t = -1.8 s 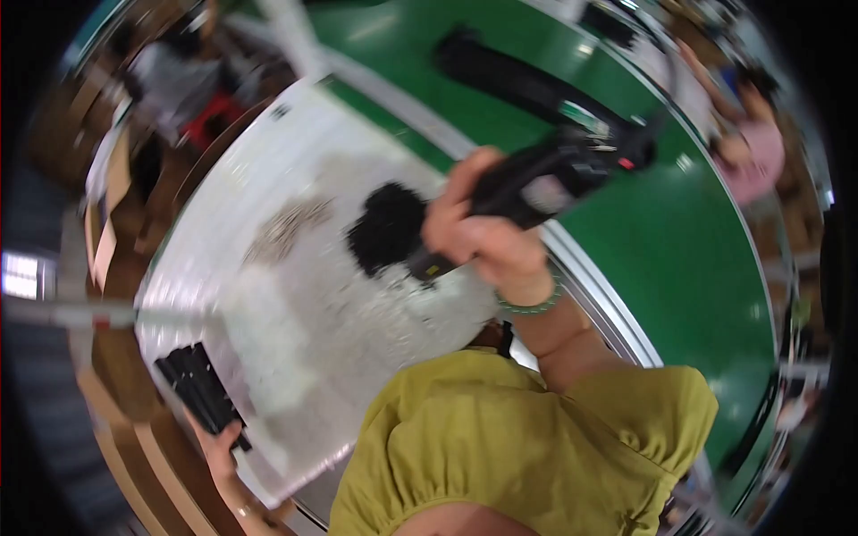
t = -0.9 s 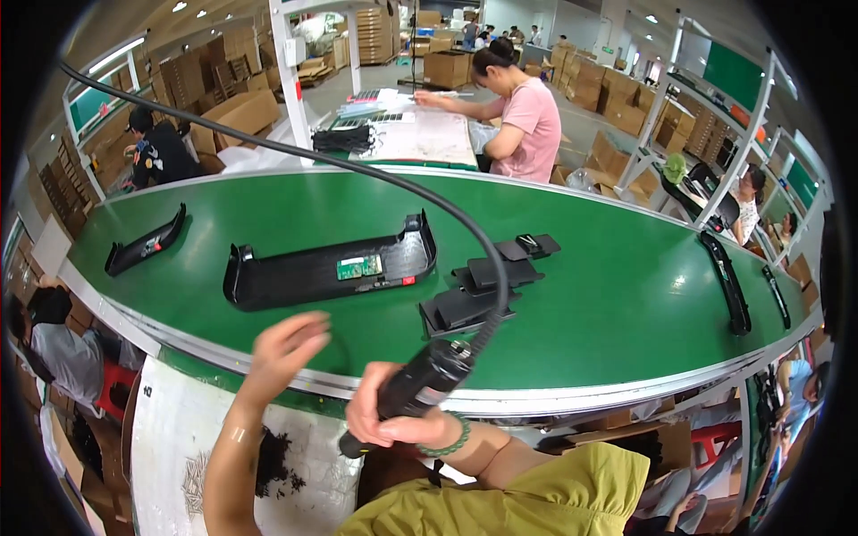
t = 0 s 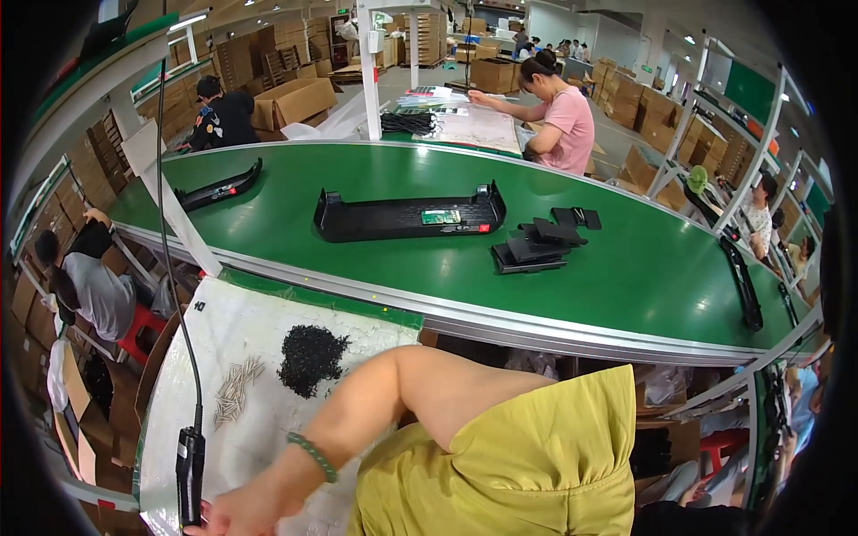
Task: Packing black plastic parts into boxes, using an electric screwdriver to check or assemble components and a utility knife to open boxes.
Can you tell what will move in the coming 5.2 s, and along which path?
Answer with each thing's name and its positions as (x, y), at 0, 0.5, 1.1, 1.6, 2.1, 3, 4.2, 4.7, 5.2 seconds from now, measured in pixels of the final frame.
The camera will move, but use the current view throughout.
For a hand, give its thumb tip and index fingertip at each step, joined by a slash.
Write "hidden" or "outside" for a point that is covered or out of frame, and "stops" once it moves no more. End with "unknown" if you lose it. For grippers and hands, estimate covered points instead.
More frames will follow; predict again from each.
black electric screwdriver: (190, 482) (213, 468) (243, 449) (233, 451) (260, 439) (254, 436) (242, 437) (209, 465) (206, 477)
thin metal screwdriver bit: hidden hidden hidden (178, 487) (73, 436) (48, 162) hidden hidden hidden
dark metal screwdriver bit: hidden hidden hidden hidden hidden hidden hidden (114, 490) (143, 526)
left hand: (191, 522)/(179, 522) (192, 484)/(170, 475) (209, 479)/(189, 473) (203, 474)/(184, 464) (223, 456)/(203, 443) (223, 456)/(213, 452) (215, 454)/(208, 458) (205, 478)/(177, 478) (211, 482)/(175, 475)
right hand: outside (167, 518)/(157, 510) (175, 498)/(175, 491) (166, 491)/(169, 480) (62, 423)/(68, 426) (57, 164)/(58, 159) unknown

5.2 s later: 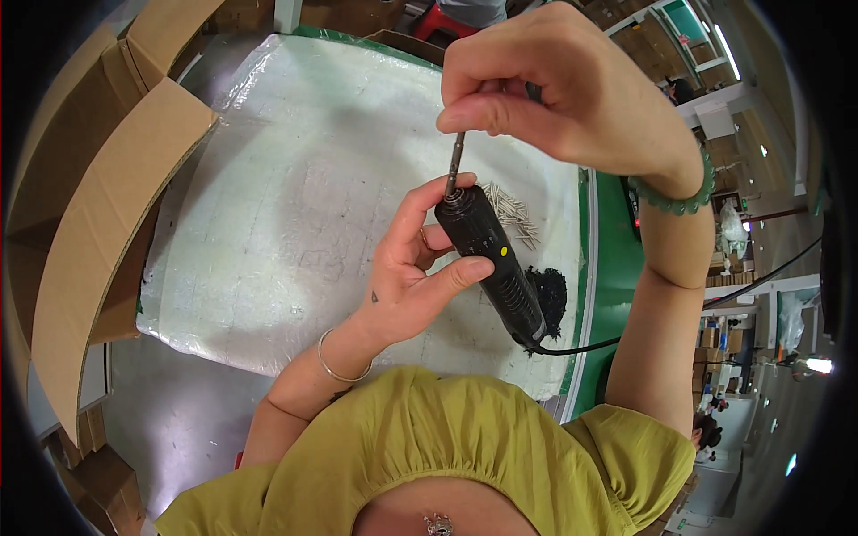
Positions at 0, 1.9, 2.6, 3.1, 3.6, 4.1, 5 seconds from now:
black electric screwdriver: (496, 264) (572, 331) (664, 383) (688, 382) (672, 361) (641, 286) hidden
dark metal screwdriver bit: (456, 159) (476, 229) (541, 291) (537, 288) (545, 290) (581, 209) hidden
left hand: (486, 269)/(461, 178) (479, 257)/(502, 223) (536, 265)/(536, 299) (533, 259)/(538, 305) (547, 268)/(535, 297) (484, 307)/(490, 300) (371, 354)/(375, 338)
right hand: (449, 100)/(480, 93) (526, 321)/(539, 249) (573, 323)/(597, 279) (596, 309)/(615, 279) (587, 312)/(605, 279) (591, 267)/(604, 246) (544, 202)/(554, 169)

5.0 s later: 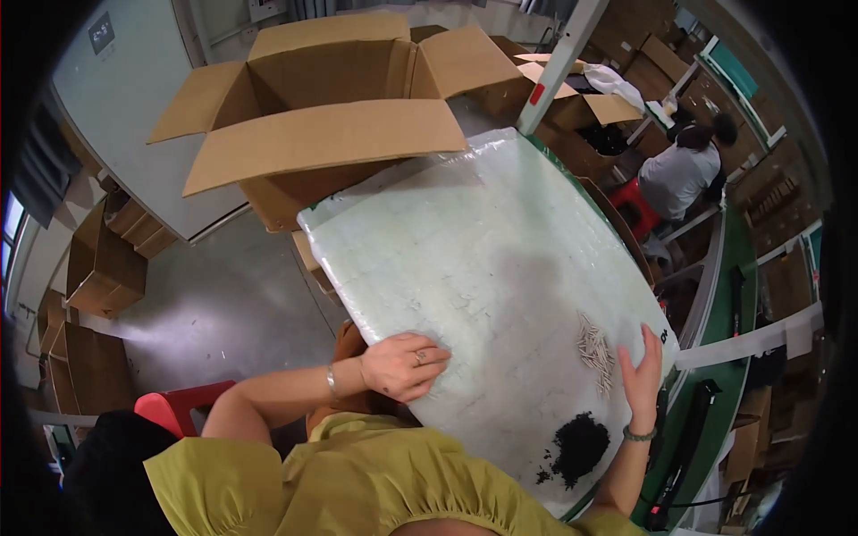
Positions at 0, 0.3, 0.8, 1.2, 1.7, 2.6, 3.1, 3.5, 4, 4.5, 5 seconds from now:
empty open cardboard box: (335, 118) (335, 118) (319, 110) (212, 134) (37, 262) hidden hidden hidden hidden hidden hidden
utility knife: hidden hidden hidden hidden hidden hidden hidden hidden hidden (808, 166) (300, 190)
left hand: (429, 379)/(443, 368) (440, 387)/(447, 379) (176, 311)/(179, 311) (218, 299)/(227, 301) (174, 338)/(179, 343) (148, 308)/(156, 296) (212, 194)/(220, 191) (243, 198)/(252, 194) (300, 227)/(311, 218) (423, 257)/(430, 252) (246, 223)/(247, 227)
right hand: (627, 358)/(648, 333) (363, 157)/(359, 88) (352, 167)/(354, 139) (254, 185)/(253, 164) (73, 273)/(68, 255) (316, 224)/(326, 221) (408, 211)/(414, 211) (666, 210)/(669, 212) unknown

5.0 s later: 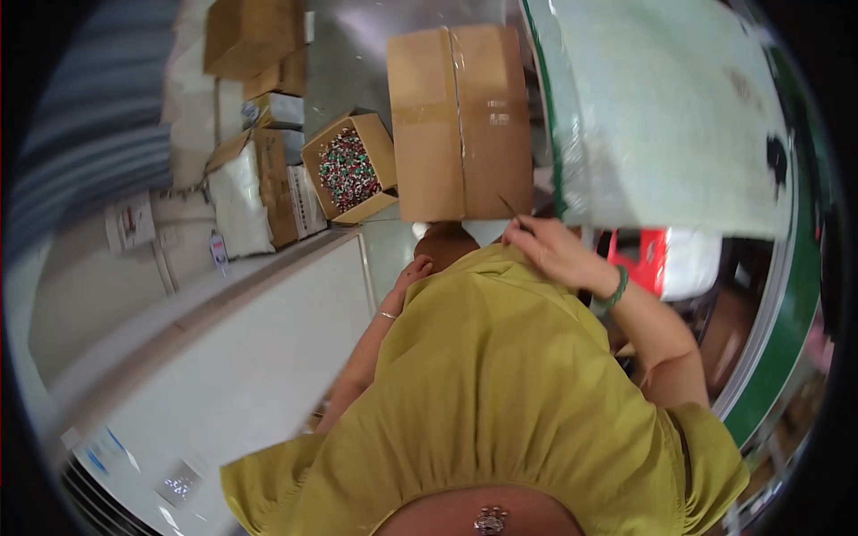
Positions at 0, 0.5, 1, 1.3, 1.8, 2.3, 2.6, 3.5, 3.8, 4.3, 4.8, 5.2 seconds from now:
utility knife: (516, 218) (476, 257) (463, 232) (470, 227) (425, 218) (485, 227) (463, 84) (483, 21) outside hidden hidden hidden
taped cardboard box of black parts: (459, 123) (459, 123) (454, 136) (458, 140) (445, 129) (436, 110) (425, 110) (417, 87) (430, 73) (473, 115) (461, 123) (444, 101)
left hand: (427, 268)/(427, 266) (346, 228)/(343, 221) (449, 198)/(461, 190) (434, 210)/(425, 194) (454, 143)/(454, 137) (388, 153)/(399, 133) (421, 139)/(419, 139) (463, 84)/(462, 88) (489, 80)/(508, 78) (489, 108)/(504, 99) (497, 104)/(507, 95) (518, 100)/(532, 86)
right hand: (505, 235)/(509, 242) (470, 259)/(475, 262) (463, 239)/(459, 238) (469, 232)/(465, 231) (432, 226)/(430, 226) (482, 221)/(481, 217) (467, 88)/(469, 88) (484, 16)/(490, 20) outside unknown

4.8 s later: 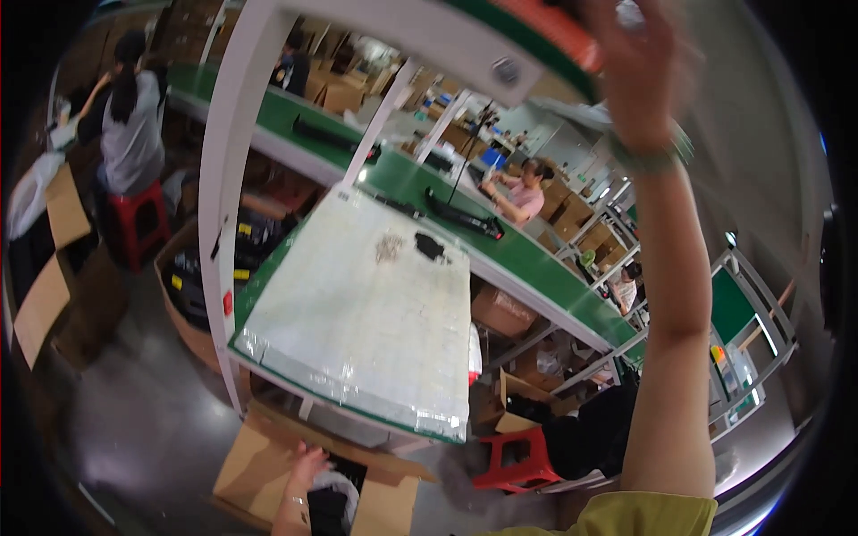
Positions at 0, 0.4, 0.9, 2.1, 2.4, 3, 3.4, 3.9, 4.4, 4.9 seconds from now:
taped cardboard box of black parts: (326, 485) (317, 488) (318, 488) (321, 497) (307, 495) (317, 498) (296, 517) (303, 511) (301, 525) (304, 521)
left hand: (319, 451)/(305, 439) (338, 434)/(321, 417) (306, 526)/(295, 518) outside outside (220, 492)/(206, 494) outside outside outside outside
right hand: (516, 42)/(504, 18) (365, 445)/(352, 422) (356, 428)/(356, 416) (358, 424)/(360, 417) (350, 427)/(350, 418) (366, 434)/(368, 428) (342, 486)/(334, 478) (328, 439)/(334, 435) (325, 463)/(326, 462) (345, 474)/(344, 468)

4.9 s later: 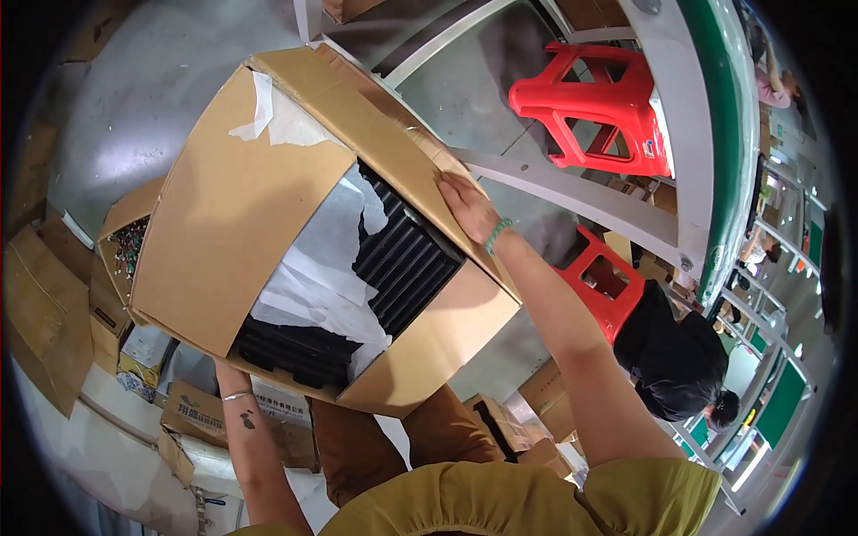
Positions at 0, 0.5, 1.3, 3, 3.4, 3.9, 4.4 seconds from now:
taped cardboard box of black parts: (328, 241) (371, 215) (380, 210) (395, 281) stops
curved black plastic panel: (376, 224) (376, 224) (376, 224) (366, 230) (380, 325) (486, 226) (511, 227)
white wrapping sheet: (319, 275) (319, 275) (319, 275) (407, 164) (402, 195) (442, 223) (442, 223)
left hand: (184, 310)/(196, 288) (243, 276)/(268, 249) (322, 307)/(343, 283) (337, 172)/(338, 155) (306, 197)/(297, 194) (317, 202)/(337, 163) (339, 220)/(318, 238)
right hand: (445, 188)/(445, 175) (519, 243)/(522, 225) (541, 238)/(549, 242) (410, 269)/(415, 240) (389, 342)/(381, 327) (513, 269)/(519, 255) (390, 260)/(385, 225)

